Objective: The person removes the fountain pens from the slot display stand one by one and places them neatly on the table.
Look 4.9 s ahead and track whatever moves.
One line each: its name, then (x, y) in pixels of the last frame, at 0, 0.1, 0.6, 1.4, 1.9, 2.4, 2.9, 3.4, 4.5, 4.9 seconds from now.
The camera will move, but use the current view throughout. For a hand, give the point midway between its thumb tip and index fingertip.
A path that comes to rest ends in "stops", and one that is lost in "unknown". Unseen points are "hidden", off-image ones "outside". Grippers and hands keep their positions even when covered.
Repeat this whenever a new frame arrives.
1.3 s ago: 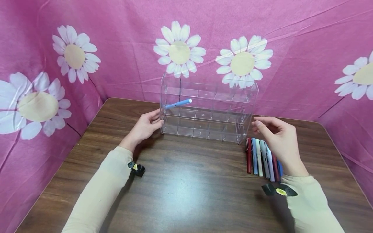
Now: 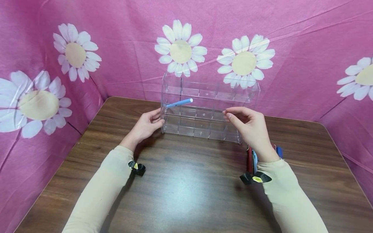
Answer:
light blue fountain pen: (180, 103) (180, 103) (180, 103) (180, 103) (180, 103) (180, 103) (179, 103) (180, 103) (189, 97) (195, 96)
right hand: (231, 113) (228, 113) (218, 109) (206, 104) (201, 99) (196, 98) (193, 99) (192, 99) (209, 89) (215, 86)

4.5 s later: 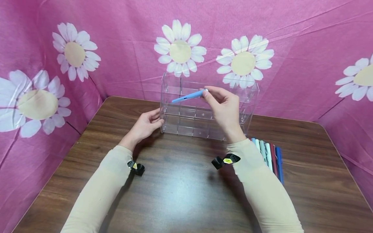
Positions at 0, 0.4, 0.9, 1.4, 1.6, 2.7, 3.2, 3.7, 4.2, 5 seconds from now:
light blue fountain pen: (189, 96) (194, 96) (199, 102) (209, 110) (216, 116) (229, 124) (239, 129) (249, 133) (258, 139) (276, 151)
right hand: (208, 89) (214, 86) (220, 87) (227, 89) (229, 90) (242, 99) (251, 104) (263, 109) (271, 116) (288, 127)

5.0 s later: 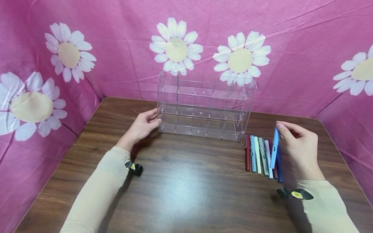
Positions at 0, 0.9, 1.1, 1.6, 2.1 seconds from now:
light blue fountain pen: (274, 148) (286, 160) (287, 162) (285, 163) hidden
right hand: (286, 124) (296, 139) (294, 141) (291, 142) unknown

